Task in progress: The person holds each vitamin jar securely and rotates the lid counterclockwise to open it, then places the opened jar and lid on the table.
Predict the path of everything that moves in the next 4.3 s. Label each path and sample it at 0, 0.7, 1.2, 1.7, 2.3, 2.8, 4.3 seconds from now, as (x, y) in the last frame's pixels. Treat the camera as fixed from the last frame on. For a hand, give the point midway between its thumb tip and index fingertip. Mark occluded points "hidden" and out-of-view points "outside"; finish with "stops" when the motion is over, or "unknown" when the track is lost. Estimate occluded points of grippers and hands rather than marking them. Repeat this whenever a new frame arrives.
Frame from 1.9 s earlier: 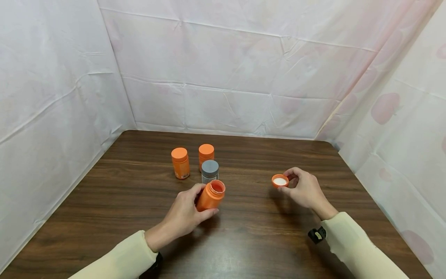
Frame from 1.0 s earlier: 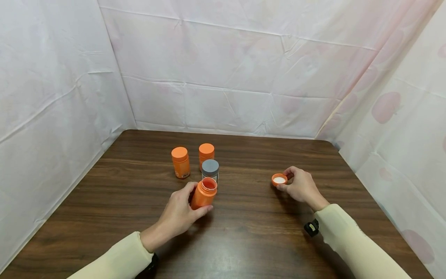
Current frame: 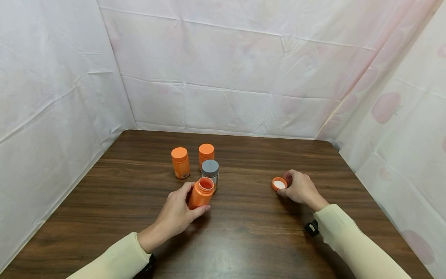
open orange vitamin jar: (201, 193) (192, 190) (186, 186) (180, 183) (172, 178) (165, 174) (148, 165)
left hand: (204, 198) (194, 194) (187, 191) (181, 187) (172, 183) (165, 178) (147, 168)
right hand: (282, 186) (278, 181) (273, 184) (267, 192) (263, 200) (262, 205) (260, 212)

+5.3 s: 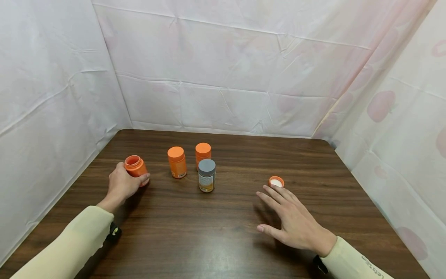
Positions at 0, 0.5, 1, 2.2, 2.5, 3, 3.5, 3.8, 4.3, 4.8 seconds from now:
left hand: (135, 172) (134, 163) (136, 152) (167, 159) (168, 161) (171, 162) (172, 161) (173, 161) (175, 161) (177, 163)

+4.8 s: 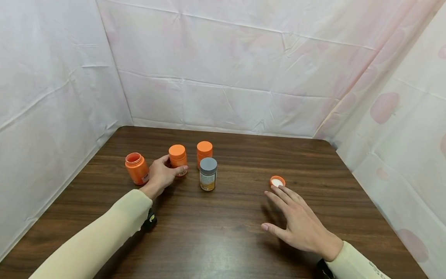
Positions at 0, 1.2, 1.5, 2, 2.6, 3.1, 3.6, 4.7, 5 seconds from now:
capped orange vitamin jar: (178, 160) (175, 162) (175, 165) (176, 169) (180, 175) (184, 179) (189, 185) (201, 193) (204, 194)
left hand: (178, 161) (175, 163) (175, 165) (176, 170) (180, 177) (184, 183) (189, 188) (202, 197) (205, 199)

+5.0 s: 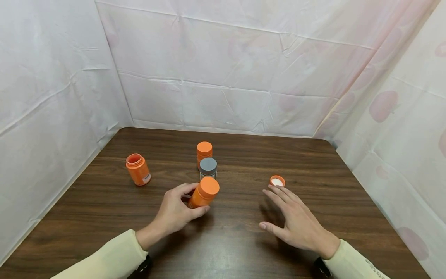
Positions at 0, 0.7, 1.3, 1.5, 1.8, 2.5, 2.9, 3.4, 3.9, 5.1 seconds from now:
capped orange vitamin jar: (204, 194) (209, 197) (214, 199) (216, 199) (219, 201) (223, 203) (225, 204) (228, 206) (232, 209) (235, 212)
left hand: (205, 198) (210, 202) (215, 204) (217, 205) (220, 206) (224, 210) (226, 211) (230, 213) (234, 216) (235, 220)
right hand: (262, 208) (260, 207) (257, 207) (258, 206) (258, 206) (256, 206) (254, 207) (252, 207) (248, 207) (243, 211)

